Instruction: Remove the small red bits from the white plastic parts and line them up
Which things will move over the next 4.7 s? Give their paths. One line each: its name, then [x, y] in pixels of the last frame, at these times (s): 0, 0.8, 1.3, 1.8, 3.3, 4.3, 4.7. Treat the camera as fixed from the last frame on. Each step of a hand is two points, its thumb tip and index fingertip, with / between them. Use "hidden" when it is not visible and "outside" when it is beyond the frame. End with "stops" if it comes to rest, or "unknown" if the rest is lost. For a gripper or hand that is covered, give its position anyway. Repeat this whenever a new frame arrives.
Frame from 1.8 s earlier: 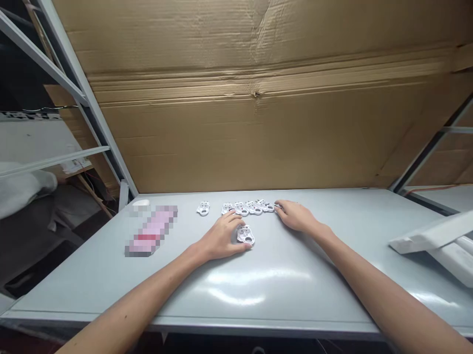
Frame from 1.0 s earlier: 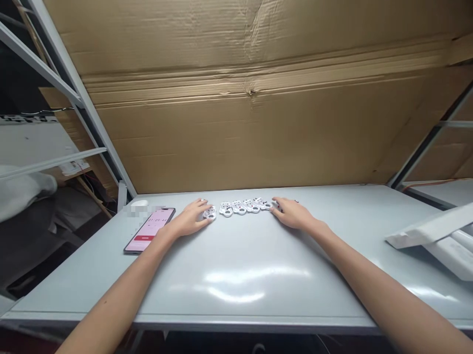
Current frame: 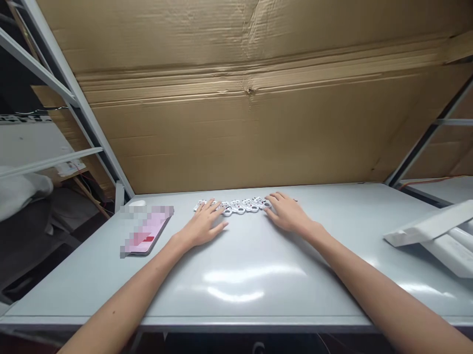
white plastic part: [226, 208] [234, 228] [237, 229] [238, 230] [228, 219] [224, 208] [224, 208]
left hand: [226, 223]/[226, 210] [237, 236]/[234, 226] [240, 237]/[237, 228] [239, 239]/[238, 224] [237, 247]/[234, 234] [242, 249]/[243, 239] [239, 242]/[241, 236]
right hand: [266, 208]/[264, 204] [245, 228]/[237, 230] [244, 226]/[238, 233] [257, 207]/[256, 204] [273, 199]/[269, 196] [246, 219]/[241, 209] [247, 230]/[241, 218]

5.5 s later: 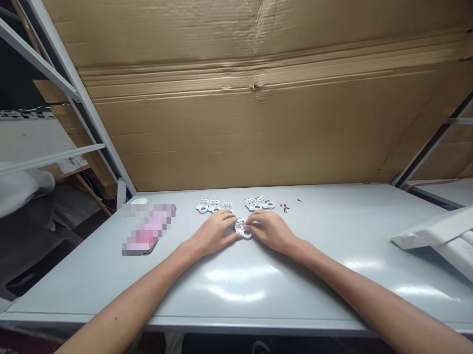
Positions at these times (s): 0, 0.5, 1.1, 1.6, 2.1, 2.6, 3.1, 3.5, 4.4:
white plastic part: [242, 228] [244, 228] [246, 229] [246, 222] [242, 214] [241, 209] stops
white plastic part: [252, 205] [252, 205] [252, 205] [252, 205] [252, 205] [252, 205] [252, 204] [254, 211] [240, 228]
left hand: [243, 236]/[241, 227] [242, 236]/[242, 225] [243, 239]/[247, 233] [249, 251]/[253, 231] [243, 238]/[246, 219] [244, 231]/[245, 214] [245, 234]/[244, 214] [242, 242]/[243, 227] [239, 236]/[239, 231]
right hand: [248, 226]/[246, 231] [257, 204]/[254, 205] [266, 198]/[261, 197] [281, 201]/[277, 206] unknown

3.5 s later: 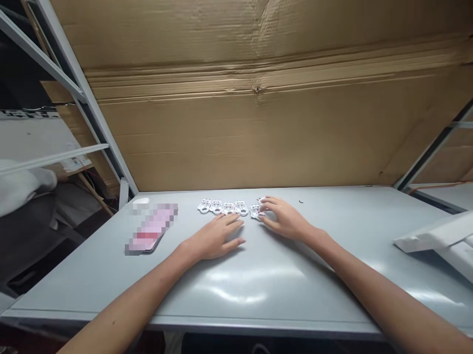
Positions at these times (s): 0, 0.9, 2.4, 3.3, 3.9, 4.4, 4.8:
white plastic part: [256, 211] [243, 229] [246, 232] [248, 232] [260, 222] [258, 207] [253, 207]
white plastic part: [262, 201] [262, 201] [262, 201] [262, 201] [272, 202] [271, 202] [267, 204]
left hand: [244, 243]/[245, 228] [240, 236]/[241, 232] [243, 238]/[245, 228] [245, 244]/[247, 247] [258, 253]/[264, 228] [259, 231]/[260, 215] [233, 235]/[236, 231]
right hand: [259, 217]/[257, 216] [248, 237]/[241, 230] [262, 209]/[258, 201] [287, 203]/[277, 196] [271, 209]/[261, 201] [272, 207]/[265, 206] [268, 210]/[260, 200]

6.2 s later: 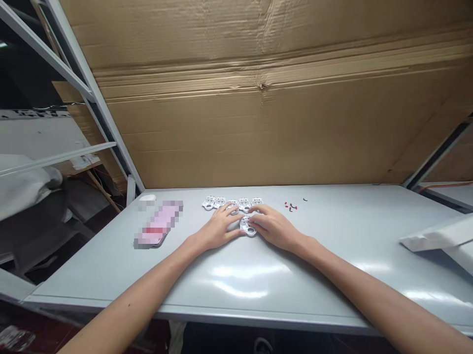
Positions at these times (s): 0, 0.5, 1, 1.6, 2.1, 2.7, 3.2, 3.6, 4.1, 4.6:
white plastic part: [248, 225] [249, 227] [249, 226] [249, 226] [248, 226] [248, 226] [262, 212] [272, 203] [268, 202] [272, 202]
left hand: [245, 233]/[248, 218] [245, 233]/[246, 219] [244, 232]/[244, 219] [244, 232]/[245, 219] [244, 232]/[244, 219] [241, 230]/[241, 222] [237, 225]/[237, 221] [235, 224]/[236, 216] [220, 212]/[219, 203] [234, 227]/[234, 213]
right hand: [255, 222]/[249, 228] [263, 198]/[262, 200] [270, 195]/[270, 196] [260, 205]/[257, 204] [272, 200]/[269, 204] [257, 224]/[251, 217] unknown

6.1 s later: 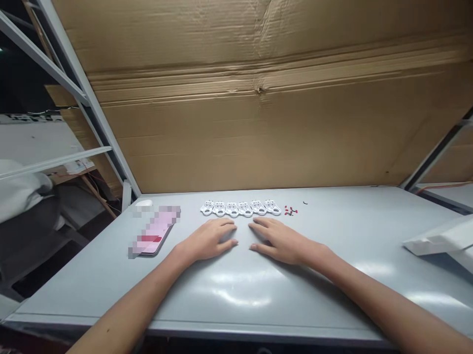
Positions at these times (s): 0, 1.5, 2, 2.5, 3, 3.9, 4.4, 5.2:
white plastic part: [207, 208] [206, 220] [244, 237] [242, 234] [243, 229] [252, 226] stops
left hand: [239, 243]/[242, 232] [214, 225]/[208, 204] [252, 251]/[251, 216] [244, 243]/[243, 226] [243, 240]/[242, 218] [246, 259]/[252, 231] stops
right hand: [250, 247]/[249, 236] [288, 209]/[287, 212] [286, 198]/[287, 200] [266, 201]/[265, 202] [265, 209]/[262, 204] [258, 222]/[252, 224] [257, 223]/[253, 230] [261, 221]/[260, 232]

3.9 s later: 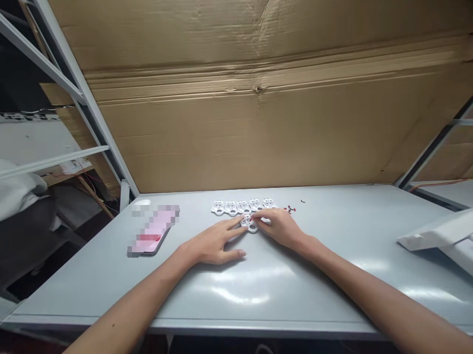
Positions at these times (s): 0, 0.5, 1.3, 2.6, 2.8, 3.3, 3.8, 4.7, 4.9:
white plastic part: [250, 224] [249, 224] [248, 224] [238, 225] [236, 228] [208, 226] [204, 208] stops
left hand: [244, 257]/[250, 229] [242, 252]/[249, 228] [243, 255]/[249, 229] [242, 238]/[244, 225] [242, 237]/[240, 231] [212, 232]/[207, 226] [205, 216]/[204, 205] [225, 225]/[225, 214] [225, 222]/[227, 218]
right hand: [256, 220]/[250, 223] [255, 222]/[251, 228] [259, 220]/[258, 230] [245, 241]/[234, 226] [243, 241]/[231, 226] [244, 244]/[236, 233] [245, 244]/[238, 240] [265, 216]/[257, 213] [287, 202]/[281, 202]

